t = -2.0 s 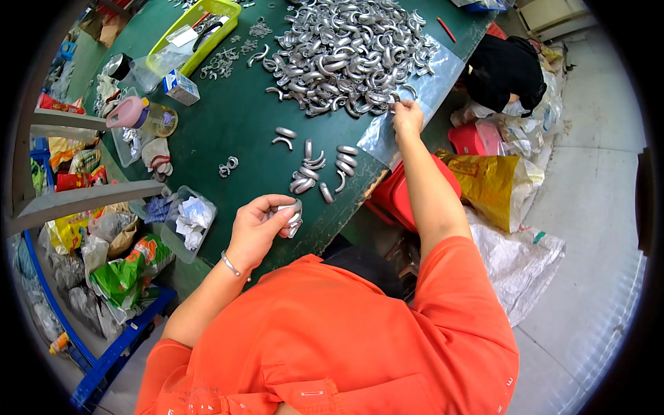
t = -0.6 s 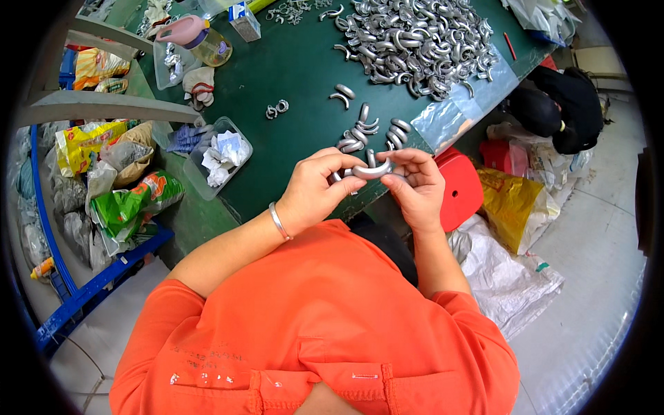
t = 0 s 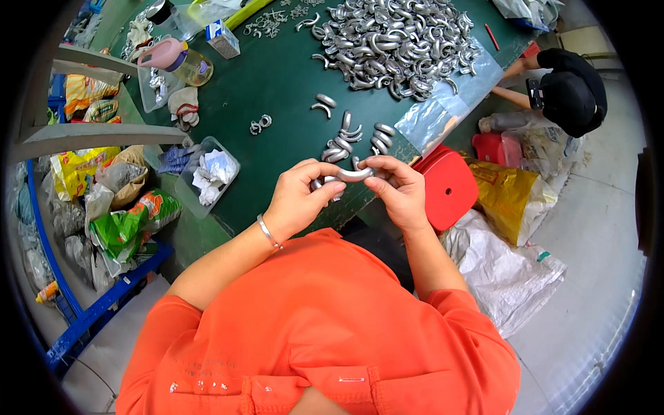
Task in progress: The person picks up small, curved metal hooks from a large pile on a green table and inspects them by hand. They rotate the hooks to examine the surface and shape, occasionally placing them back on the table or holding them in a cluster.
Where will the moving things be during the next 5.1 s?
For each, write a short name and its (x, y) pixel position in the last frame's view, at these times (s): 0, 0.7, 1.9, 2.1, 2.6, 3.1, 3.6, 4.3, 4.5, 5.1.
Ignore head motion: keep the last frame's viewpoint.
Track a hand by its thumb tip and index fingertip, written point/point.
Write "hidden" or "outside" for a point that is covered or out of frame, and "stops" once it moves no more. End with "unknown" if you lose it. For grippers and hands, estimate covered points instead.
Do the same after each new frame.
curved silver metal hook: (355, 175) (357, 174) (320, 196) stops
curved silver metal hook: hidden hidden (362, 52) (362, 51) (345, 136) (351, 149) (352, 151) stops
left hand: (340, 187)/(342, 177) (341, 180)/(344, 172) (338, 152)/(335, 137) (335, 154)/(335, 141) (343, 144)/(341, 129) (341, 158)/(343, 142) (342, 162)/(345, 145) (346, 164)/(349, 152) stops
right hand: (369, 183)/(369, 164) (369, 179)/(370, 159) (373, 50)/(375, 41) (375, 52)/(375, 37) (354, 132)/(355, 123) (365, 156)/(361, 145) (368, 157)/(364, 146) (371, 151)/(368, 154) (372, 152)/(369, 155) (372, 149)/(371, 163)

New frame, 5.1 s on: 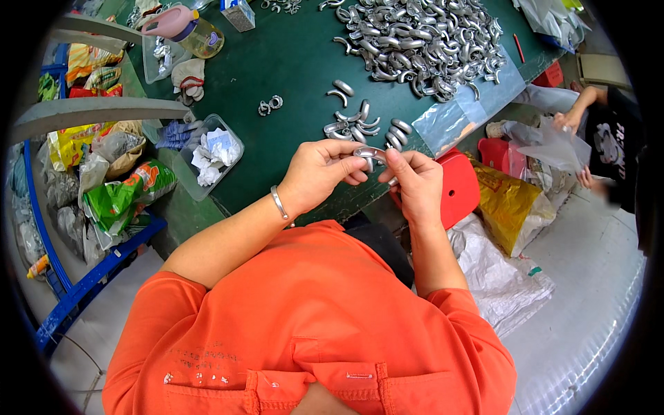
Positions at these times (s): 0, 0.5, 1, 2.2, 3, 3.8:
curved silver metal hook: (369, 154) (368, 152) (405, 150) hidden (396, 185) (408, 199)
curved silver metal hook: hidden hidden hidden (370, 136) (371, 166) (377, 182)
left hand: (362, 158)/(367, 152) (355, 154)/(361, 145) (349, 160)/(356, 143) (363, 148)/(365, 132) (364, 175)/(368, 142) (361, 190)/(368, 163)
right hand: (392, 150)/(387, 164) (385, 151)/(378, 162) (423, 136)/(404, 133) (386, 146)/(393, 136) (374, 192)/(381, 179) (384, 195)/(396, 177)

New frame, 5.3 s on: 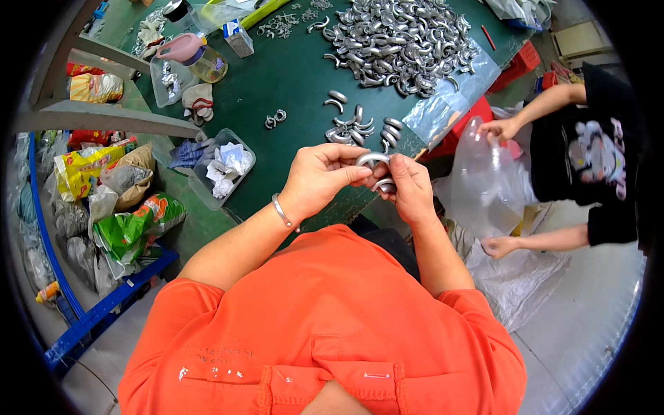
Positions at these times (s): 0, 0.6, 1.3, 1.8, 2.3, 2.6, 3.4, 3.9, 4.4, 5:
handful of curved metal hooks: hidden hidden (315, 174) (319, 167) (315, 174) (308, 171) (298, 175) (300, 176) (310, 167) (312, 192)
curved silver metal hook: hidden hidden hidden hidden hidden hidden hidden (383, 42) (335, 147) (347, 171)
left hand: (366, 172)/(367, 152) (333, 147)/(363, 160) (320, 150)/(325, 158) (325, 145)/(327, 148) (317, 152)/(320, 156) (312, 149)/(316, 153) (300, 155)/(305, 157) (302, 155)/(306, 156) (318, 150)/(323, 143) (323, 178)/(331, 170)
right hand: (398, 154)/(377, 172) (345, 173)/(344, 168) (407, 50)/(403, 44) (382, 87)/(381, 76) (398, 26)/(405, 26) (398, 28)/(402, 27) (374, 27)/(374, 22) (379, 47)/(382, 41) (360, 141)/(349, 137) (375, 172)/(359, 166)

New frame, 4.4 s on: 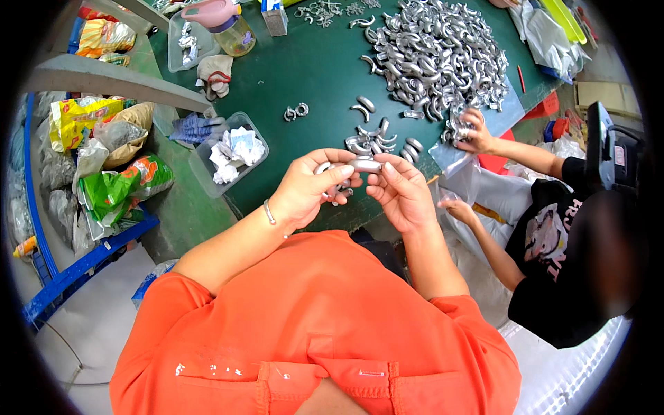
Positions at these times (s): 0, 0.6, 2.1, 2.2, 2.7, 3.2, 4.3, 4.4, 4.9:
handful of curved metal hooks: (334, 181) (334, 211) (340, 214) (334, 204) (348, 173) (332, 182) (357, 193) (357, 200) (358, 212)
curved silver metal hook: (364, 165) (375, 197) (354, 203) (349, 193) hidden hidden hidden hidden hidden
curved silver metal hook: hidden hidden hidden hidden hidden (434, 77) (386, 184) (388, 190) (392, 210)
left hand: (348, 166)/(352, 157) (352, 201)/(358, 191) (346, 192)/(357, 187) (338, 182)/(351, 181) (353, 155)/(356, 153) (338, 158)/(334, 165) (375, 190)/(376, 170) (375, 198)/(379, 177) (376, 212)/(380, 189)
right hand: (391, 165)/(379, 157) (403, 204)/(386, 193) (375, 229)/(383, 212) (404, 190)/(408, 180) (435, 146)/(439, 139) (434, 84)/(436, 76) (412, 186)/(398, 177) (412, 194)/(399, 183) (408, 219)/(412, 194)

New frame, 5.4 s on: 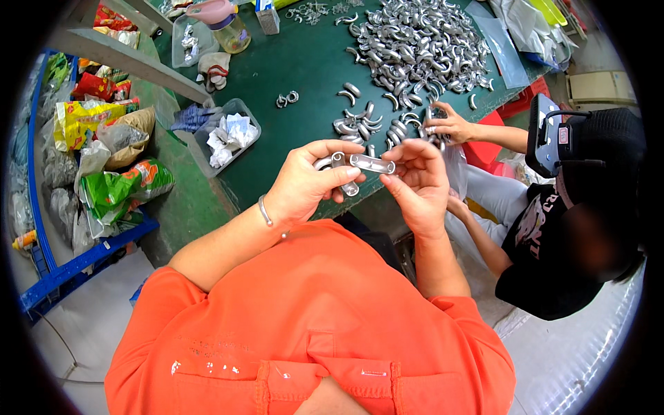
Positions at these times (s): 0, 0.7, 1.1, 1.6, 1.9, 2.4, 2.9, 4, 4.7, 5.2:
handful of curved metal hooks: (338, 171) (309, 165) (299, 165) (315, 175) (323, 180) (297, 188) (289, 202) (275, 213) (267, 227) (287, 206)
curved silver metal hook: (371, 164) (321, 151) (309, 151) (327, 162) (336, 168) hidden hidden hidden hidden hidden
curved silver metal hook: hidden hidden hidden hidden hidden hidden hidden hidden (344, 21) (377, 53)
left hand: (355, 169)/(358, 151) (302, 130)/(324, 135) (296, 135)/(308, 141) (316, 148)/(331, 147) (324, 151)/(341, 153) (292, 162)/(310, 158) (279, 178)/(289, 170) (265, 191)/(275, 184) (258, 209)/(262, 208) (280, 183)/(286, 184)
right hand: (386, 177)/(400, 147) (386, 128)/(385, 122) (418, 125)/(418, 119) (421, 208)/(424, 208) (405, 205)/(408, 203) (316, 202)/(316, 181) (373, 109)/(382, 90) (408, 70)/(407, 68) (355, 22)/(356, 24) (388, 56)/(376, 56)

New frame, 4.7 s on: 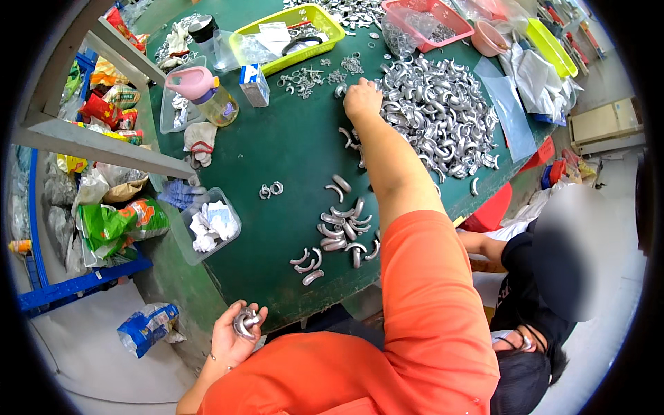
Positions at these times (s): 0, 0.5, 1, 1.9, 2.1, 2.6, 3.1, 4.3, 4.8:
handful of curved metal hooks: (246, 323) (264, 311) (265, 316) (262, 341) (250, 353) (216, 391) (193, 408) (186, 407) (189, 398)
curved silver metal hook: (341, 91) (370, 147) (386, 209) (289, 327) (279, 340) (232, 382) (199, 405) (191, 407) (199, 411)
left hand: (237, 304)/(241, 304) (258, 289)/(263, 290) (260, 291)/(266, 293) (263, 321)/(280, 316) (247, 336)/(264, 326) (209, 386)/(220, 376) (183, 403)/(191, 399) (175, 402)/(182, 396) (174, 388)/(188, 388)
right hand: (353, 93)/(354, 94) (382, 151)/(368, 150) (389, 223)/(379, 218) (307, 336)/(300, 321) (297, 350)/(287, 331) (253, 392)/(243, 376) (214, 414)/(207, 401) outside/(195, 406) outside/(199, 409)

